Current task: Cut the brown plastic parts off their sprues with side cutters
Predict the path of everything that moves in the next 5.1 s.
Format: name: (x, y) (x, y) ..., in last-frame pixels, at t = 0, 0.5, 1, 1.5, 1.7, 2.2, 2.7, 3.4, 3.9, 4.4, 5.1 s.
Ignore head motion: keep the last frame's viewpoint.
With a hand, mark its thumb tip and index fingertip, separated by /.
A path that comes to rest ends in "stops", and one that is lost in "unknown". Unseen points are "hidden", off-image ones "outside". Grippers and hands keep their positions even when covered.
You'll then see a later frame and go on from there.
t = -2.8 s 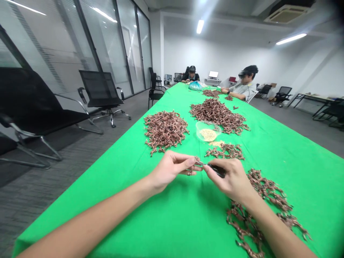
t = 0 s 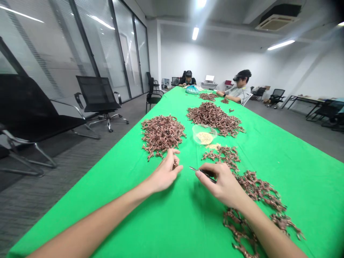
brown plastic part: (175, 163) (177, 162) (182, 156) (191, 161) (192, 163) (192, 164) (193, 162) (193, 162) (193, 163) (191, 160) (189, 162)
left hand: (183, 166)/(182, 155) (189, 165)/(181, 158) (188, 160)/(187, 158) (190, 159)/(195, 160) (192, 161)/(198, 163) (193, 162)/(199, 165) (195, 168)/(199, 163) (197, 173)/(200, 165) (197, 174)/(199, 164) (195, 169)/(193, 160) (193, 167)/(190, 165)
right hand: (196, 173)/(201, 182) (196, 173)/(200, 182) (199, 171)/(199, 177) (202, 169)/(204, 163) (202, 169)/(205, 161) (202, 171)/(205, 163) (202, 169)/(206, 167) (201, 169)/(204, 184) (200, 169)/(206, 185) (200, 167)/(209, 182) (200, 169)/(205, 181)

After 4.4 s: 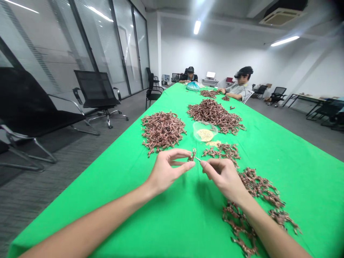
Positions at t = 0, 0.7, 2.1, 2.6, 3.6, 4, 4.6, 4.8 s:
brown plastic part: (192, 156) (190, 158) (190, 160) (190, 162) (184, 159) (190, 160) (189, 165) (190, 166)
left hand: (196, 165)/(194, 156) (194, 163)/(191, 162) (195, 165)/(193, 163) (198, 170)/(190, 163) stops
right hand: (201, 163)/(209, 178) (200, 165)/(205, 177) (199, 165)/(206, 177) (198, 165)/(202, 181) (201, 163)/(202, 172) (200, 166)/(202, 172) (199, 167)/(200, 173) (198, 169)/(199, 172)

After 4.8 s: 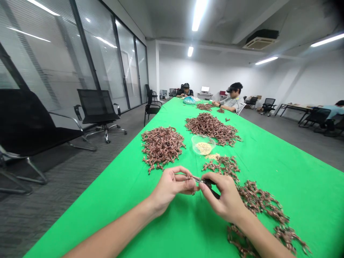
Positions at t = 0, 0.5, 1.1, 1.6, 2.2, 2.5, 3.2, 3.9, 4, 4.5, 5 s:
left hand: (197, 183)/(191, 178) (195, 178)/(191, 178) (196, 180)/(195, 177) (197, 183)/(196, 177) (198, 184)/(196, 176) (198, 183)/(197, 178) (198, 187)/(199, 181) (198, 185)/(198, 176) (198, 184)/(198, 176) (197, 182)/(195, 171) (192, 175)/(190, 175)
right hand: (200, 185)/(201, 189) (199, 185)/(203, 190) (199, 184)/(201, 187) (199, 185)/(203, 188) (199, 184)/(203, 190) (199, 183)/(202, 188) (201, 185)/(204, 187) (204, 181)/(204, 188) stops

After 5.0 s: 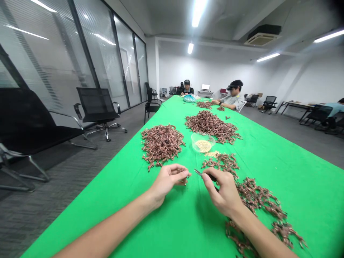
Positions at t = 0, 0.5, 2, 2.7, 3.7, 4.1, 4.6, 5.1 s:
black-handled side cutters: (208, 177) (204, 177) (207, 182) (209, 177) (221, 164) (225, 164) stops
brown plastic part: (185, 178) (188, 171) (192, 175) (180, 179) hidden hidden hidden hidden
bunch of brown plastic parts: (239, 237) (239, 237) (239, 237) (239, 237) (239, 237) (248, 232) (250, 228) (236, 207)
left hand: (191, 172)/(189, 172) (194, 177)/(191, 164) (195, 179)/(191, 169) (189, 174)/(184, 170) (198, 194)/(202, 168) outside/(249, 219) outside/(258, 197) (248, 233)/(242, 187)
right hand: (203, 176)/(203, 183) (201, 173)/(203, 189) (199, 178)/(209, 192) (201, 172)/(208, 188) (221, 157)/(217, 170) (225, 154)/(219, 167) stops

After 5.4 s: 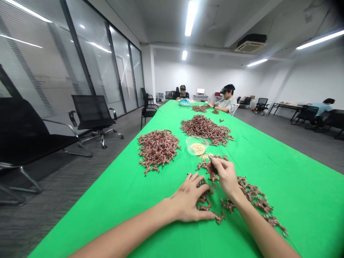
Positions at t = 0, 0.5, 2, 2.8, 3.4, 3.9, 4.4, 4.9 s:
black-handled side cutters: (214, 166) (209, 166) (203, 174) (201, 178) (201, 178) (202, 177) (200, 178) (199, 180)
bunch of brown plastic parts: (205, 199) (194, 191) stops
brown plastic part: (219, 218) (210, 217) stops
left hand: (216, 226)/(213, 192) (203, 215)/(200, 179) (187, 172)/(184, 168) (181, 166)/(184, 168) (183, 168)/(184, 167) (186, 169)/(188, 166) (189, 176)/(193, 173) (189, 178)/(193, 174)
right hand: (213, 158)/(209, 170) (208, 161)/(206, 172) (198, 171)/(207, 183) (194, 178)/(198, 184) (195, 177)/(199, 184) (196, 177)/(196, 181) (194, 178)/(195, 176) (193, 179)/(196, 180)

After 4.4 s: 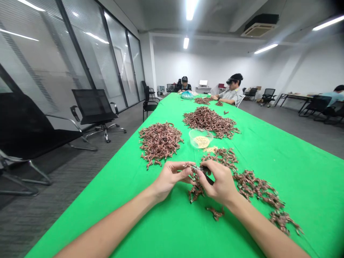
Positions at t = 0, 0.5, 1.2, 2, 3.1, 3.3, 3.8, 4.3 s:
brown plastic part: (192, 171) (190, 170) (190, 172) (187, 168) (185, 165) (183, 164) (186, 166) (187, 167)
left hand: (194, 171)/(197, 167) (193, 172)/(197, 168) (192, 170)/(195, 167) (185, 164)/(187, 158) (194, 172)/(193, 158) (194, 170)/(192, 155) (195, 173)/(194, 160) (195, 174)/(194, 160)
right hand: (198, 172)/(199, 170) (197, 173)/(201, 174) (197, 173)/(200, 175) (198, 168)/(202, 174) (198, 168)/(203, 181) (197, 168)/(203, 182) (196, 171)/(199, 182) (195, 171)/(205, 185)

